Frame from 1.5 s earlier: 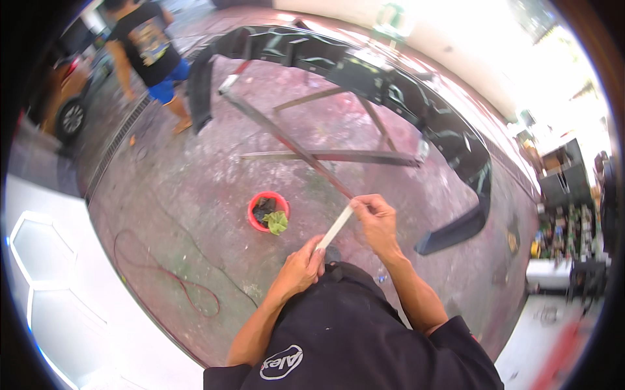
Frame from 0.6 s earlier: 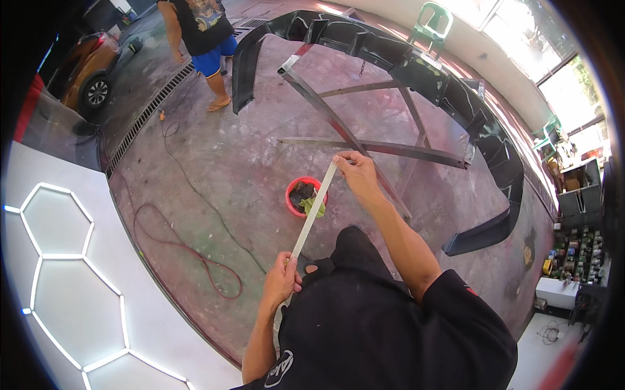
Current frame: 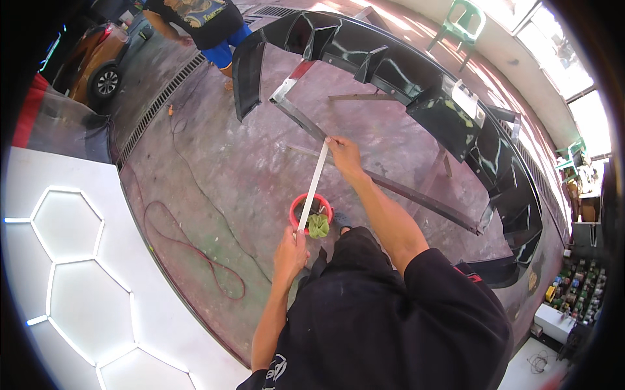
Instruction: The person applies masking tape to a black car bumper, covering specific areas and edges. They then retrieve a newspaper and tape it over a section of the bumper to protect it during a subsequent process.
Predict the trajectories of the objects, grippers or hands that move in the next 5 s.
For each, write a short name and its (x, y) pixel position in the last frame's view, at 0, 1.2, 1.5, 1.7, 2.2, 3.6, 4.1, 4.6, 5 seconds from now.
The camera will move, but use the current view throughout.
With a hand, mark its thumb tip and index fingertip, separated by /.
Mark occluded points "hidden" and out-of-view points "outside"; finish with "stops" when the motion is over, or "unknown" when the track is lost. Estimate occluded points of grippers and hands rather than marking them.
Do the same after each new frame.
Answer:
long strip of masking tape: (312, 187) (314, 190) (311, 188) (311, 188) (311, 188) (308, 192) (303, 176) (306, 185) (286, 159)
left hand: (301, 231)/(300, 233) (305, 244)/(305, 246) (303, 244)/(303, 247) (303, 243)/(303, 248) (303, 244)/(303, 250) (302, 251)/(300, 255) (293, 239)/(293, 243) (297, 250)/(296, 255) (290, 227)/(290, 230)
right hand: (327, 140)/(327, 141) (322, 132)/(322, 133) (327, 130)/(326, 131) (326, 142)/(326, 143) (319, 143)/(319, 148) (315, 156)/(315, 160) (313, 131)/(311, 136) (315, 124)/(315, 132) (287, 96)/(287, 104)

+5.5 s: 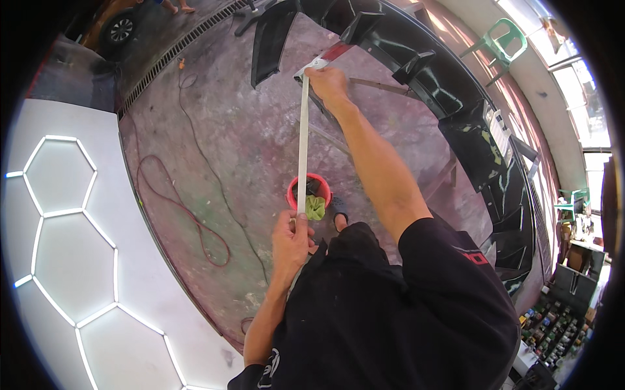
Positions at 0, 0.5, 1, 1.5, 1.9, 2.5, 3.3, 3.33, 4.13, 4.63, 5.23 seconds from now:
right hand: (306, 71)/(310, 79) (306, 73)/(316, 80) (311, 91)/(315, 99) (311, 101)/(312, 106) (308, 102)/(308, 106) (308, 111)/(308, 117) (308, 120)/(309, 126) (308, 121)/(309, 126) (308, 133)/(308, 137) (309, 147)/(308, 150) (308, 164)/(308, 165)

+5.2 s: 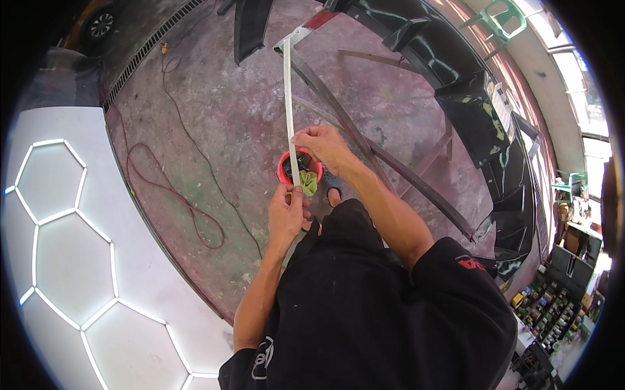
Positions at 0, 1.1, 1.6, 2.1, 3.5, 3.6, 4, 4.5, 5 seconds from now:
roll of cream masking tape: hidden hidden (268, 154) (359, 115) (442, 238) (458, 233) (467, 200) (467, 178) (451, 170)
long strip of masking tape: (289, 115) (294, 107) (304, 97) (304, 84) (440, 285) (455, 283) (490, 213) (501, 188) (493, 150)
left hand: (299, 186)/(299, 190) (301, 186)/(302, 190) (309, 175)/(311, 154) (371, 180)/(365, 173) (431, 295)/(448, 280) (447, 284)/(456, 276) (480, 229)/(475, 227) (492, 196)/(488, 193) (483, 166)/(476, 162)
right hand: (293, 139)/(293, 141) (299, 172)/(299, 174) (328, 167)/(329, 170) (380, 188)/(388, 180) (446, 299)/(452, 295) (463, 292)/(468, 284) (505, 239)/(518, 206) (510, 192)/(508, 187) (508, 146)/(506, 137)

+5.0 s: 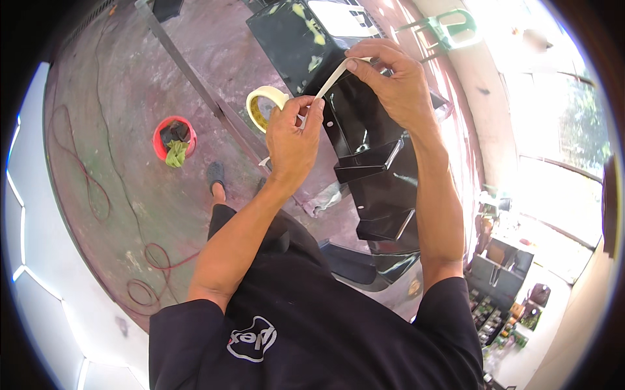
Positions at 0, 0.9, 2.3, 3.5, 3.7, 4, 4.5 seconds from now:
roll of cream masking tape: (269, 109) (256, 124) (261, 105) (262, 104) (263, 107) (258, 125) (258, 124)
long strip of masking tape: (333, 78) (335, 71) (329, 63) (331, 57) (331, 58) (325, 66) (324, 69)
left hand: (321, 104)/(316, 103) (313, 110)/(296, 108) (322, 89)/(310, 94) (320, 86)/(308, 95) (321, 89)/(308, 95) (309, 108)/(301, 111) (307, 110)/(298, 114)
right hand: (351, 63)/(349, 54) (372, 46)/(383, 24) (344, 55)/(344, 41) (332, 64)/(351, 20) (329, 75)/(351, 20) (328, 78)/(348, 26) (335, 71)/(347, 31)

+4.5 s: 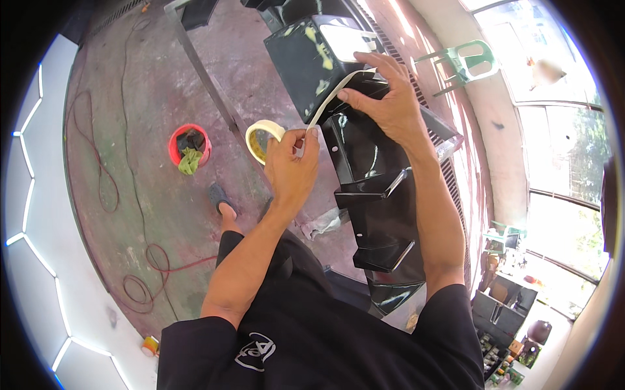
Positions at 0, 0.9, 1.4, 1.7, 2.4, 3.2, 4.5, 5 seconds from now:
roll of cream masking tape: (267, 142) (267, 139) (269, 137) (268, 136) (268, 133) (269, 132) (273, 119) (272, 121)
left hand: (315, 133)/(306, 137) (309, 130)/(303, 131) (310, 129)/(302, 130) (308, 129)/(297, 125) (310, 131)/(301, 123) (311, 131)/(304, 128) (312, 130)/(306, 123) (304, 133)/(300, 127)
right hand: (344, 96)/(358, 57) (354, 114)/(369, 91) (339, 145)/(342, 139) (325, 158)/(331, 152) (351, 127)/(356, 127) (329, 127)/(339, 127) (328, 130)/(341, 130) (302, 149)/(319, 140)

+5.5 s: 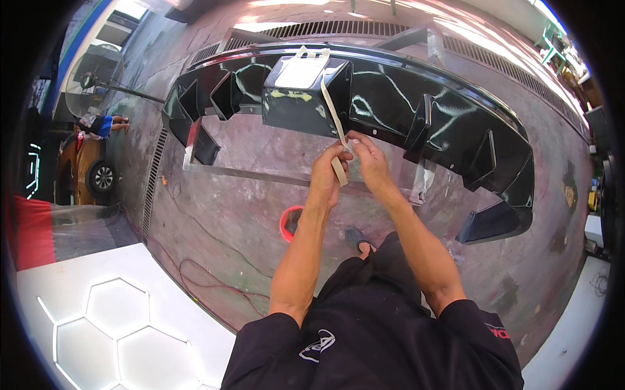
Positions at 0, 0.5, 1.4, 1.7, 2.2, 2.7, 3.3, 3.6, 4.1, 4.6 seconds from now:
roll of cream masking tape: (338, 171) (285, 154) (290, 133) (292, 134) (287, 140) (271, 156) (284, 200) (275, 175) (236, 166) (181, 175)
long strip of masking tape: (333, 113) (326, 111) (307, 105) (307, 105) (305, 104) (300, 119) (323, 91) stops
short strip of masking tape: hidden hidden hidden hidden hidden hidden (320, 193) (305, 167) (278, 162) (245, 146)
left hand: (339, 148)/(347, 142) (324, 162)/(323, 150) (312, 136)/(333, 132) (315, 139)/(338, 133) (317, 143)/(336, 136) (311, 160)/(329, 145) (326, 205)/(323, 189) (314, 174)/(317, 173) (266, 181)/(264, 169) (230, 160)/(208, 136)
right hand: (355, 140)/(349, 134) (347, 139)/(338, 137) (331, 136)/(324, 142) (331, 138)/(322, 141) (330, 139)/(328, 144) (321, 166)/(317, 168) (312, 190)/(314, 165) (288, 148)/(302, 100) (270, 158)/(248, 129) (254, 158)/(256, 145)

